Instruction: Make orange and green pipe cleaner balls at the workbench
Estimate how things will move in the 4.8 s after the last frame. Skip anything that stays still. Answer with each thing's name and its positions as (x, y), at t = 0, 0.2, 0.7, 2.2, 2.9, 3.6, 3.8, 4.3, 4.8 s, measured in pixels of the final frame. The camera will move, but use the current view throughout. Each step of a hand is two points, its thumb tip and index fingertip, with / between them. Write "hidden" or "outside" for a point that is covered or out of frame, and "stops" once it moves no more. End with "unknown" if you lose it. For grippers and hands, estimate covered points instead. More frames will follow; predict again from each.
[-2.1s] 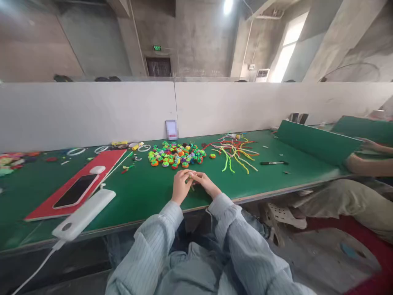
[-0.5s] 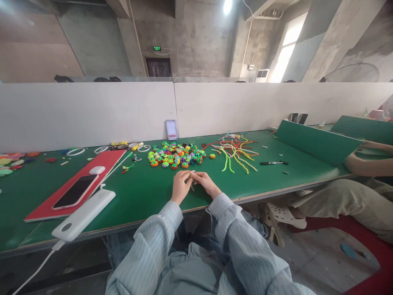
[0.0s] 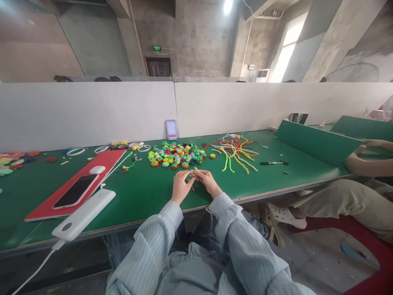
long lime green pipe cleaner: (227, 158) (227, 158) (227, 158) (226, 156) (223, 154) (209, 143) (195, 154) (152, 219) (148, 243)
left hand: (194, 177)/(194, 172) (194, 176)/(193, 171) (184, 171)/(189, 170) (184, 173)/(183, 170) (185, 173)/(183, 170) (185, 173)/(183, 170) (185, 172)/(180, 165) (183, 204)/(187, 200) (184, 215)/(188, 215)
right hand: (196, 169)/(192, 174) (196, 168)/(193, 175) (191, 173)/(192, 174) (222, 169)/(227, 163) (230, 163)/(228, 167) (222, 162)/(220, 161) (219, 167)/(216, 165) (194, 198)/(189, 198) (192, 187)/(193, 188)

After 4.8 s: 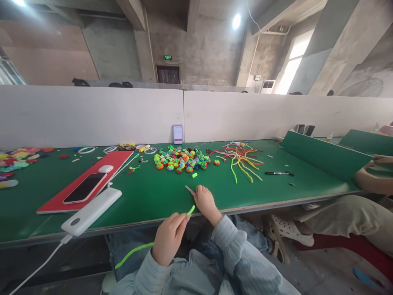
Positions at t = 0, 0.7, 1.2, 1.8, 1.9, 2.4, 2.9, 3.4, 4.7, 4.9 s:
long lime green pipe cleaner: (152, 244) (197, 209) (185, 245) (196, 226) (197, 224) (194, 210) (166, 229) (163, 225) (155, 232) (159, 223)
thin pale winding rod: (191, 191) (188, 203) (190, 201) (187, 238) (187, 235) hidden hidden hidden (198, 207) (197, 204)
left hand: (187, 219)/(191, 220) (193, 211)/(193, 227) (192, 211)/(193, 227) (202, 218)/(194, 230) (202, 215)/(194, 226) (197, 200)/(193, 212) (194, 197)/(192, 185) (209, 220)/(222, 204) (196, 199)/(198, 192) (196, 189)/(195, 182)
right hand: (194, 192)/(196, 193) (199, 196)/(200, 213) (199, 199)/(201, 214) (196, 234)/(209, 244) (195, 230)/(206, 241) (195, 207)/(198, 221) (198, 202)/(200, 219) (204, 199)/(210, 213) (199, 204)/(208, 217) (199, 189)/(201, 198)

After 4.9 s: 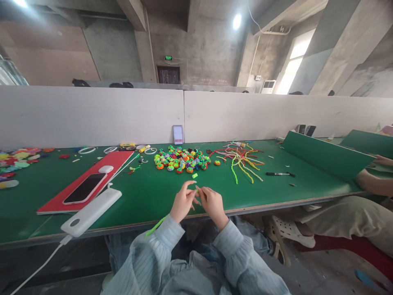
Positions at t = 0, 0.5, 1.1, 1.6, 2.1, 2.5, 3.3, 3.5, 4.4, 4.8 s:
long lime green pipe cleaner: (159, 224) (193, 178) (199, 189) (193, 189) stops
thin pale winding rod: (198, 205) (197, 197) (195, 190) hidden hidden hidden (190, 195) stops
left hand: (197, 190)/(195, 183) (194, 176)/(194, 183) (202, 191)/(197, 193) (195, 191)/(193, 195) (195, 192)/(192, 197) (196, 193)/(193, 194) (197, 196)/(193, 199) (196, 194)/(191, 198) (196, 193)/(191, 197) (195, 193)/(195, 196)
right hand: (200, 189)/(202, 199) (197, 176)/(199, 186) (198, 181)/(203, 192) (195, 182)/(199, 194) (193, 184)/(195, 192) (193, 185)/(196, 196) (191, 187)/(195, 199) (192, 185)/(195, 196) (192, 185)/(194, 195) (193, 184)/(197, 196)

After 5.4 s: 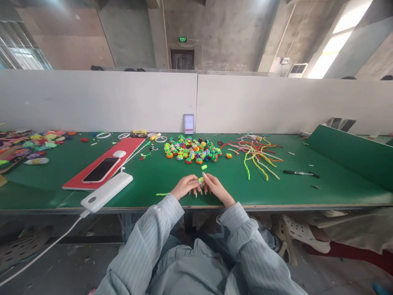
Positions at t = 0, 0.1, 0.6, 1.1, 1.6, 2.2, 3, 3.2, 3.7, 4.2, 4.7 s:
left hand: (202, 183)/(199, 185) (202, 182)/(198, 185) (204, 185)/(201, 189) (203, 186)/(205, 189) (202, 184)/(207, 187) (205, 187)/(206, 191) (203, 184)/(200, 183) (204, 186)/(201, 185) (206, 188)/(202, 190) (203, 186)/(198, 190) (204, 189)/(201, 191)
right hand: (202, 175)/(203, 183) (201, 177)/(202, 182) (202, 176)/(205, 186) (203, 176)/(206, 188) (204, 175)/(207, 187) (203, 178)/(207, 191) (201, 178)/(204, 188) (202, 178)/(205, 190) (204, 177)/(211, 192) (201, 178)/(204, 188) (202, 178)/(205, 192)

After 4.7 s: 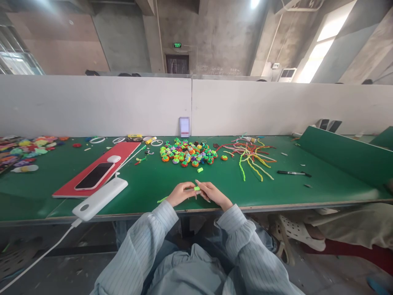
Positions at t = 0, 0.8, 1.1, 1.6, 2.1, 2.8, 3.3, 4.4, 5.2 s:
long lime green pipe cleaner: (197, 188) (196, 185) (196, 186) (197, 178) stops
thin pale winding rod: (192, 189) (191, 187) (192, 187) (193, 179) stops
left hand: (200, 192)/(197, 194) (198, 187)/(193, 194) (200, 189)/(195, 191) (199, 178)/(195, 184) (200, 184)/(194, 187) (197, 178)/(192, 185) (197, 179)/(193, 185) (198, 180)/(192, 186) (198, 180)/(196, 184)
right hand: (197, 181)/(201, 195) (198, 179)/(199, 192) (197, 180)/(199, 190) (198, 169)/(198, 184) (196, 173)/(199, 184) (197, 171)/(198, 183) (196, 172)/(197, 179) (196, 173)/(199, 185) (197, 173)/(199, 184)

